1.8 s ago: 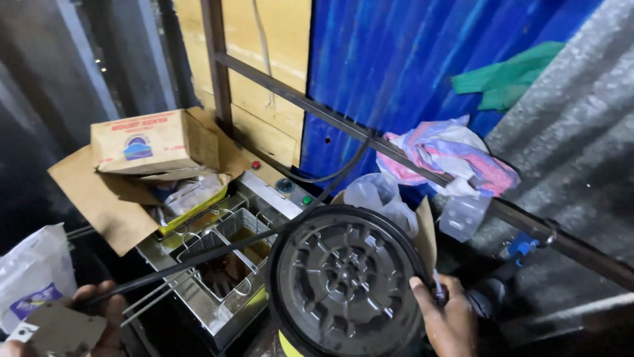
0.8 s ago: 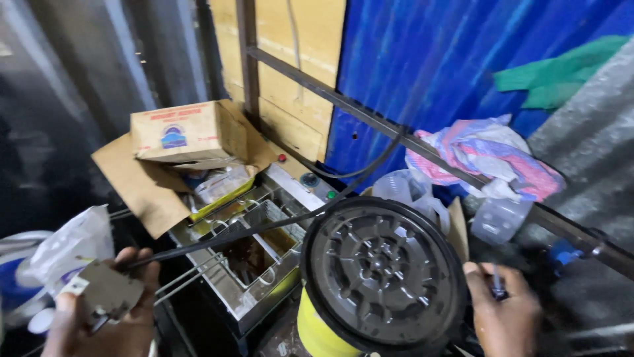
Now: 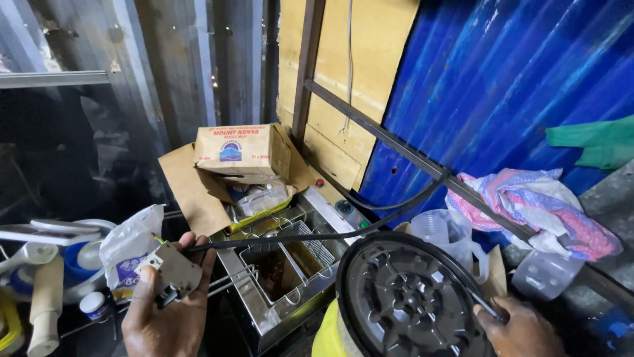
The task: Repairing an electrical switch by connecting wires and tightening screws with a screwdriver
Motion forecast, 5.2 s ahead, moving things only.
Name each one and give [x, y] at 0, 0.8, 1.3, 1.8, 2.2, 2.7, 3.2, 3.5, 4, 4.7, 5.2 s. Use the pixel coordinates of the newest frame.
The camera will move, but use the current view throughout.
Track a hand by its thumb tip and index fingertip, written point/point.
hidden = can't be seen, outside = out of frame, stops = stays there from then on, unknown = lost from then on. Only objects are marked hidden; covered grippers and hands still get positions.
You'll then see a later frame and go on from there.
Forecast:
grey circuit breaker switch: [170, 272] [189, 287] [213, 309] [209, 304] [220, 299] [183, 333] [183, 322] [195, 314] [209, 309] [214, 305] [215, 301]
clear-handled tester screwdriver: [489, 308] [405, 227] [358, 182] [297, 173] [264, 284] [260, 311] [279, 322] [282, 331] [284, 323] [288, 312] [286, 315]
clear plastic cake container with black base: [416, 300] [439, 246] [317, 137] [250, 108] stops
thick black power cable: [322, 236] [305, 254] [336, 274] [341, 274] [376, 261] [378, 273] [387, 274] [394, 278] stops
left hand: [144, 266]/[172, 244] [171, 277]/[190, 263] [205, 310]/[215, 298] [198, 308]/[203, 301] [218, 294]/[244, 267] [176, 327]/[205, 298] [161, 323]/[188, 299] [157, 319]/[208, 290] [171, 314]/[230, 283] [174, 309]/[230, 281] [175, 308]/[231, 272]
right hand: [477, 309]/[495, 302] [520, 294]/[518, 259] [354, 163]/[357, 164] [280, 185]/[270, 189] [257, 293]/[248, 264] [245, 318]/[239, 306] [253, 327]/[248, 317] [254, 330]/[255, 337] [258, 324]/[273, 352] [262, 313]/[277, 341] [257, 317]/[265, 342]

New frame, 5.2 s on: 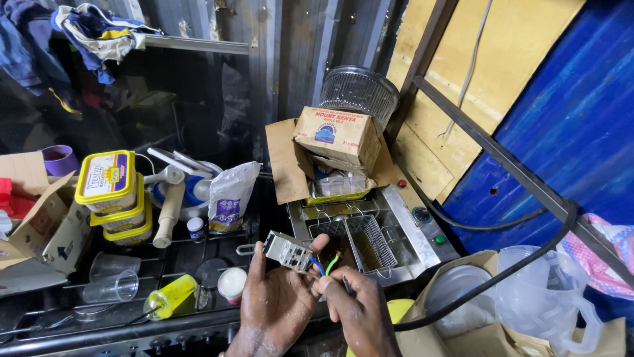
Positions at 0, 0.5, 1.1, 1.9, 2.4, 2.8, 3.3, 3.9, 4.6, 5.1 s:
grey circuit breaker switch: [288, 252] [286, 250] [286, 250] [292, 246] [301, 248] [309, 247] [318, 241] [326, 243] stops
clear-handled tester screwdriver: [347, 287] [343, 288] hidden hidden [358, 287] [364, 292] [396, 293] [383, 267] [379, 250] [365, 261]
thick black power cable: [475, 292] [477, 294] [480, 297] [479, 294] [483, 288] [483, 290] [486, 290] [497, 283] [496, 285] [493, 286]
left hand: [257, 244]/[307, 233] [258, 243]/[305, 231] [266, 238]/[306, 234] [271, 242]/[311, 238] [325, 286]/[324, 253] [326, 280]/[328, 251] [334, 280]/[330, 236] [337, 289]/[334, 232] [338, 288]/[335, 233] [336, 289]/[336, 240]
right hand: [321, 278]/[322, 302] [317, 278]/[322, 302] [316, 280]/[317, 298] [317, 277]/[314, 293] [323, 280]/[316, 278] [345, 298]/[348, 280] [393, 312]/[388, 294] [377, 275]/[377, 259] [361, 259]/[381, 239] [370, 274]/[370, 263]

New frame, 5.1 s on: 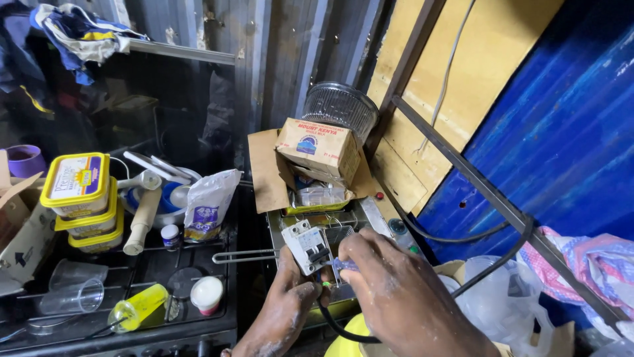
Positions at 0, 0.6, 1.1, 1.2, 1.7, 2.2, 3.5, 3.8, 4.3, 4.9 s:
clear-handled tester screwdriver: [344, 265] [343, 264] [356, 258] [358, 258] [355, 264] [347, 266] [345, 264] [343, 264] [341, 267] [337, 270]
left hand: [316, 293]/[317, 246] [320, 290]/[320, 245] [319, 291]/[317, 239] [320, 294]/[314, 240] [318, 293]/[318, 242] [318, 294]/[316, 242] [313, 282]/[309, 237] [318, 273]/[311, 242] [320, 272]/[309, 243] [308, 274]/[307, 242]
right hand: [348, 277]/[349, 267] [343, 277]/[349, 267] [344, 259]/[358, 263] [346, 258]/[361, 263] [349, 276]/[357, 265] [333, 277]/[344, 255] [334, 281]/[348, 249] [330, 274]/[365, 272] [340, 276]/[343, 264] [351, 279]/[334, 266]

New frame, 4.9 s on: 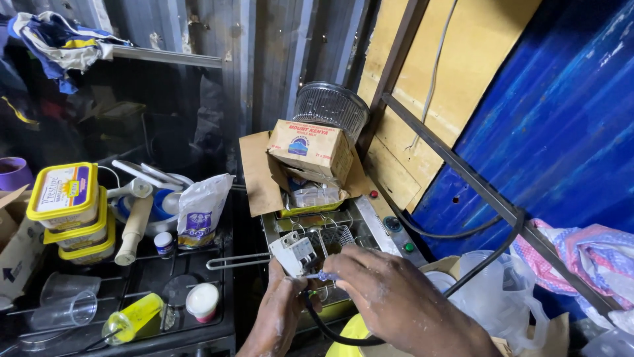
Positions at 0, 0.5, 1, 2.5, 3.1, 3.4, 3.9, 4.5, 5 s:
grey circuit breaker switch: [294, 255] [298, 257] [302, 252] [301, 251] [303, 253] [307, 252] [302, 251] [305, 250] [312, 263]
clear-handled tester screwdriver: [328, 276] [338, 281] [348, 278] [354, 270] [343, 276] [349, 276] [355, 280] [380, 280] [375, 276]
left hand: [301, 280]/[299, 247] [307, 281]/[305, 257] [313, 270]/[307, 243] [314, 273]/[310, 243] [314, 276]/[310, 245] [316, 274]/[309, 243] [315, 271]/[309, 245] [323, 277]/[310, 234] [340, 285]/[312, 237]
right hand: [343, 284]/[325, 271] [340, 295]/[354, 287] [351, 296]/[344, 262] [355, 279]/[352, 262] [353, 289]/[346, 267] [354, 287]/[353, 266] [356, 282]/[354, 283] [378, 287]/[375, 281] [377, 286]/[376, 269]

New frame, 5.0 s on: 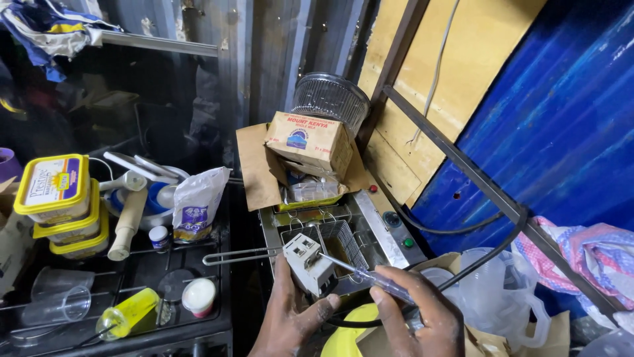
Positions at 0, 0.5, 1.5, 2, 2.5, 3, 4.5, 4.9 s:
grey circuit breaker switch: [309, 265] [307, 270] [303, 270] [300, 271] [302, 272] [295, 271] [348, 188] [371, 161]
clear-handled tester screwdriver: [374, 279] [368, 286] [366, 297] [361, 295] [354, 294] [357, 301] [436, 103] [430, 97]
thick black power cable: [449, 283] [444, 282] [437, 284] [437, 284] [439, 284] [436, 281] hidden [358, 205]
thin grey electrical cable: [438, 64] [438, 64] [438, 64] [438, 64] [438, 64] [438, 64] [438, 64] [421, 70]
left hand: [338, 289]/[309, 237] [336, 296]/[306, 248] [330, 296]/[302, 248] [328, 297]/[301, 250] [329, 298]/[302, 250] [320, 297]/[294, 248] [358, 197]/[345, 178] [379, 172]/[368, 152]
right hand: [377, 290]/[376, 272] [382, 295]/[372, 278] [361, 303]/[365, 290] [350, 303]/[368, 274] [362, 309]/[360, 309] [353, 308]/[362, 291] [433, 107]/[438, 108] [425, 98]/[435, 100]

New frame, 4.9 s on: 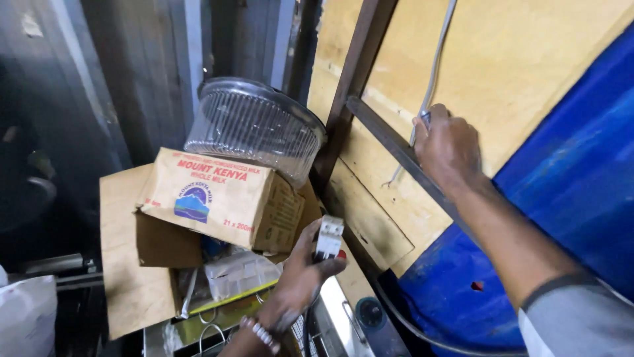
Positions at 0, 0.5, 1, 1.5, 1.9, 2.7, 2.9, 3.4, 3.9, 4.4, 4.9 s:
grey circuit breaker switch: [329, 239] [362, 219] [366, 206] [371, 202] [371, 199] [370, 197] [372, 197] [371, 200] [370, 197] stops
thick black power cable: [308, 337] [352, 302] [364, 296] [366, 291] [365, 290] stops
thin grey electrical cable: [434, 79] [414, 143] [417, 131] [422, 127] stops
left hand: [344, 266]/[325, 218] [382, 237]/[361, 201] [377, 228]/[362, 200] [383, 223]/[367, 193] [383, 220]/[367, 191] [384, 217]/[364, 191] [382, 217]/[364, 189] stops
right hand: [416, 122]/[432, 125] [408, 131]/[419, 130] [402, 129]/[417, 141] [403, 129]/[418, 140] [404, 131]/[416, 141] [406, 135]/[412, 139] stops

